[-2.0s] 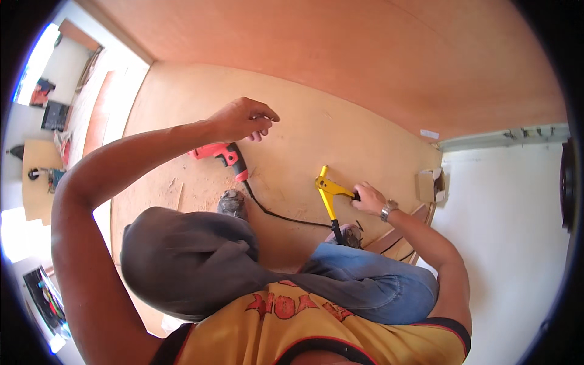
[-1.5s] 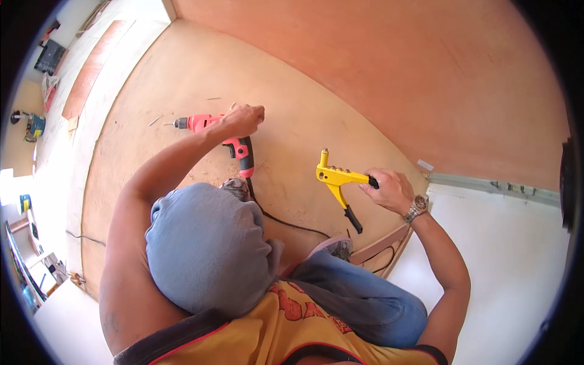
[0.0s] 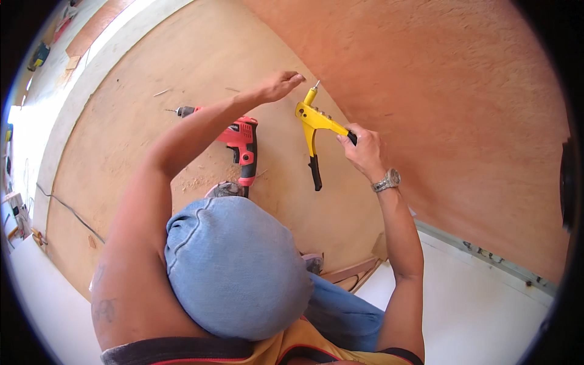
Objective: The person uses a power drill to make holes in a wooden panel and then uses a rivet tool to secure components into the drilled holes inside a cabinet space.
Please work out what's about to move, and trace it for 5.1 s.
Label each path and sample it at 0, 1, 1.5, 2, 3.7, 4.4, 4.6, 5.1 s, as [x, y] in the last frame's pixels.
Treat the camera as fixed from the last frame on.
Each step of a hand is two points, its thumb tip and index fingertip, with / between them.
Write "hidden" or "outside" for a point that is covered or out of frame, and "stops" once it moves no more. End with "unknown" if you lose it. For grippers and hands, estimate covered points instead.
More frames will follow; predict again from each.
yellow hand rivet gun: [316, 122] [292, 82] [296, 80] [296, 72] [305, 75] [299, 73] [305, 76] [297, 73]
left hand: [303, 80]/[301, 80] [295, 78]/[301, 85] [299, 76]/[303, 85] [305, 72]/[307, 80] [310, 68]/[321, 77] [308, 62]/[313, 68] [314, 69]/[318, 76] [302, 66]/[314, 74]
right hand: [341, 138]/[345, 131] [315, 91]/[320, 93] [317, 89]/[320, 89] [327, 91]/[332, 92] [323, 90]/[340, 89] [331, 113]/[335, 102] [326, 101]/[334, 101] [312, 100]/[332, 91]

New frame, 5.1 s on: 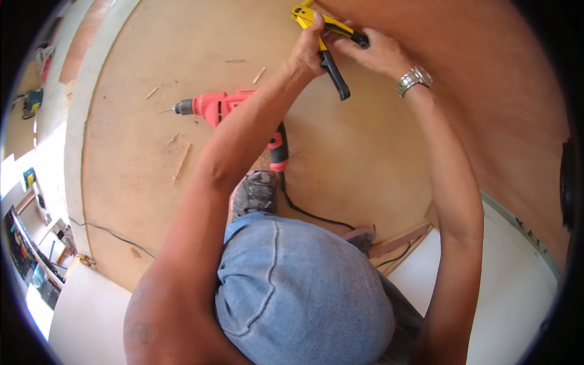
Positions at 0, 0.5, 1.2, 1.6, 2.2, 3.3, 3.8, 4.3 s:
yellow hand rivet gun: [319, 25] [323, 29] [325, 37] [337, 92] [331, 91] [323, 39] [339, 34] [320, 40]
left hand: [323, 15]/[342, 23] [333, 17]/[352, 29] [346, 28]/[350, 38] [362, 94]/[361, 106] [347, 97]/[341, 91] [321, 179]/[327, 173] stops
right hand: [346, 55]/[368, 41] [352, 84]/[366, 42] [359, 83]/[365, 63] [361, 117]/[350, 125] [343, 149]/[337, 130] [353, 53]/[358, 48] [359, 55]/[360, 48] [354, 54]/[357, 48]

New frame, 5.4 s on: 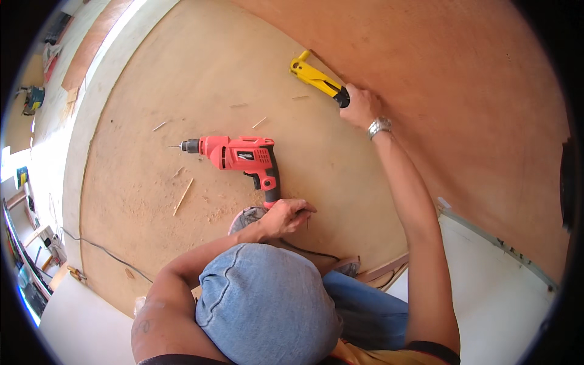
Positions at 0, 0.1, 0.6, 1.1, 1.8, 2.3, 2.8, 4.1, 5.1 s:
yellow hand rivet gun: [321, 81] [325, 81] [320, 80] [347, 148] [399, 205] [400, 214] [415, 228] stops
red corded power drill: [241, 154] [241, 154] [241, 154] [241, 154] [239, 143] [258, 152] [438, 229] [478, 288] [477, 244]
left hand: [306, 216]/[312, 211] [306, 215]/[312, 211] [305, 213]/[311, 210] [294, 209]/[299, 205] [229, 131]/[229, 123] [247, 132]/[252, 125] [435, 226]/[439, 201] [508, 172]/[493, 176] [510, 227]/[498, 220]
right hand: [343, 105]/[346, 98] [344, 103]/[347, 96] [341, 102]/[345, 96] [374, 166]/[378, 151] [395, 224]/[398, 228] [385, 206]/[389, 205] [390, 251]/[411, 221] [447, 287]/[453, 280] [439, 254]/[465, 240]

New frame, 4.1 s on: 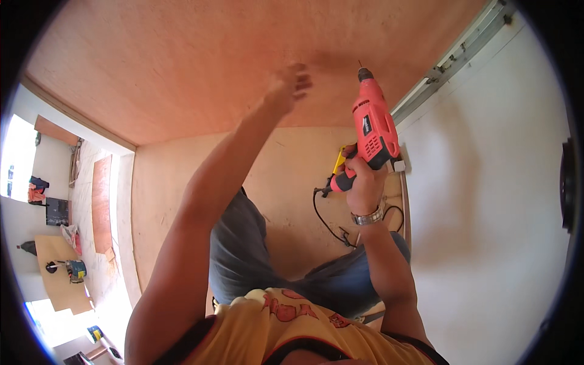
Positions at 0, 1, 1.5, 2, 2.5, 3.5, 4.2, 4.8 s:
red corded power drill: [373, 125] [292, 115] [288, 113] [287, 114] [286, 114] [278, 112] stops
left hand: [296, 57]/[310, 68] [290, 76]/[299, 85] [286, 75]/[296, 85] [284, 75]/[294, 85] [290, 80]/[297, 93] [286, 90]/[293, 94] stops
right hand: [353, 160]/[354, 150] [295, 151]/[305, 122] [293, 150]/[303, 122] [291, 149]/[301, 121] [288, 149]/[303, 121] [281, 152]/[299, 120] stops

